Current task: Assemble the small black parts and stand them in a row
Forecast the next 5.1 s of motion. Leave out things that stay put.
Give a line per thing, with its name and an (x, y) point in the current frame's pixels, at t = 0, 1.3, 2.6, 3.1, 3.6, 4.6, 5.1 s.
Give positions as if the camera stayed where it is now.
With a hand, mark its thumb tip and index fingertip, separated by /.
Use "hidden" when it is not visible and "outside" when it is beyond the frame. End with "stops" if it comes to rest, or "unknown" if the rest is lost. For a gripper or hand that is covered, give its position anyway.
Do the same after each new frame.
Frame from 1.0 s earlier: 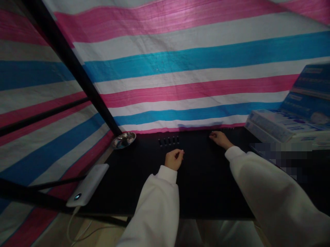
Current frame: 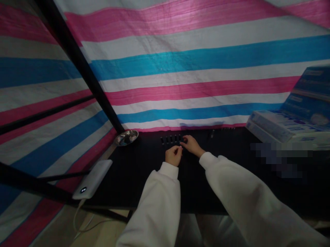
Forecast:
small black part with silver tip: (180, 139) (186, 149) (189, 149) (188, 147) (188, 146) (190, 145) (191, 149)
right hand: (181, 143)/(183, 138) (189, 150)/(189, 147) (191, 146)/(190, 150) (191, 147)/(189, 151) (191, 148)/(188, 146) (192, 149)/(189, 147) (191, 153)/(194, 154)

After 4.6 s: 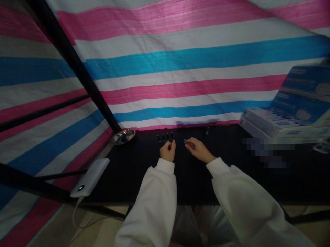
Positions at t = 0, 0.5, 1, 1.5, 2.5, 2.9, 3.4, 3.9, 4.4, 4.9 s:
small black part with silver tip: (185, 142) (186, 146) (203, 135) (204, 134) stops
small black part with silver tip: (172, 136) (172, 136) (172, 136) (172, 136) (172, 136) (172, 136) (172, 136) (171, 136) (175, 138) (183, 141)
left hand: (175, 142)/(173, 150) (178, 143)/(180, 152) (178, 143)/(179, 152) (178, 144)/(179, 153) (178, 143)/(179, 152) (177, 143)/(178, 152) (164, 139)/(170, 147) (159, 140)/(167, 147) (177, 140)/(176, 140) (179, 144)/(177, 142)
right hand: (187, 146)/(185, 144) (186, 149)/(189, 150) (204, 135)/(205, 136) (204, 136)/(205, 136) (205, 136)/(208, 138) (206, 138)/(209, 137) (178, 143)/(179, 137) (172, 139)/(173, 139) (183, 142)/(178, 137) (189, 140)/(186, 142)

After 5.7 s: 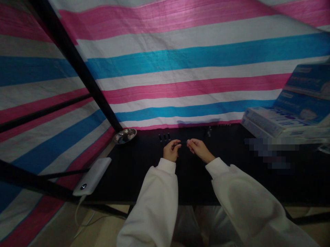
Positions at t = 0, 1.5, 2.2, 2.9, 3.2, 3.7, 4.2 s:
small black part with silver tip: (185, 143) (183, 143) (183, 144) (184, 143) (182, 147) (206, 136) (205, 136)
right hand: (188, 141)/(188, 146) (188, 144)/(187, 146) (187, 145)/(185, 142) (186, 145)/(184, 143) (183, 151)/(184, 150) (206, 137)/(207, 137) (206, 137)/(206, 137)

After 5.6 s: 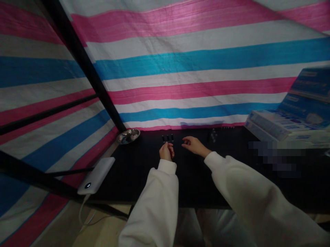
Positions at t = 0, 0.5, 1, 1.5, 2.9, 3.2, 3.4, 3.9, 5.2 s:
small black part with silver tip: (172, 138) (172, 138) (180, 136) (189, 142) (189, 145) (188, 145) (187, 144) (191, 139) (209, 140)
left hand: (168, 141)/(172, 145) (163, 144)/(167, 147) (171, 138)/(176, 141) (184, 145)/(182, 143) (183, 144)/(183, 149) unknown
right hand: (183, 145)/(183, 140) (172, 142)/(173, 139) (182, 138)/(179, 134) (194, 142)/(192, 137) (191, 143)/(192, 149) (191, 145)/(192, 147) (191, 146)/(191, 145) (191, 145)/(191, 144) (209, 142)/(209, 142)

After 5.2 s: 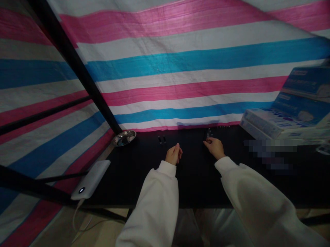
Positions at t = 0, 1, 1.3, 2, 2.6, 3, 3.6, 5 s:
small black part with silver tip: (164, 140) (164, 140) (164, 140) (166, 137) (180, 143) (183, 145) (181, 148) (204, 144)
left hand: (179, 144)/(182, 153) (162, 142)/(167, 146) (157, 147)/(161, 149) (160, 145)/(164, 147) (180, 145)/(177, 144) (181, 146)/(179, 145) (177, 143)/(175, 144) (176, 143)/(179, 148)
right hand: (205, 142)/(206, 142) (194, 148)/(197, 150) (170, 146)/(170, 141) (170, 140)/(172, 139) (186, 143)/(185, 140) (187, 143)/(187, 147) (186, 149)/(184, 148) (205, 145)/(205, 145)

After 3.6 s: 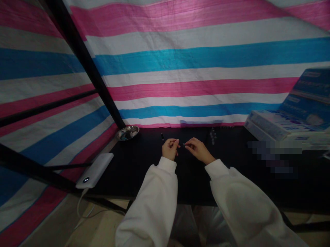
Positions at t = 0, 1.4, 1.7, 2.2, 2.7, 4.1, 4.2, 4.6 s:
small black part with silver tip: (183, 145) (207, 143) (209, 144) (211, 145) stops
small black part with silver tip: (162, 137) (162, 137) (162, 137) (162, 137) (161, 137) (184, 144) stops
left hand: (179, 140)/(177, 141) (178, 140)/(181, 145) (177, 139)/(180, 145) (161, 141)/(160, 139) (159, 137)/(161, 136) (183, 146)/(183, 142) (183, 146)/(182, 142) (182, 144)/(180, 143)
right hand: (187, 147)/(186, 145) (207, 144)/(207, 144) (209, 145)/(210, 145) (211, 146)/(214, 148) (210, 148)/(216, 149) (187, 142)/(186, 147) stops

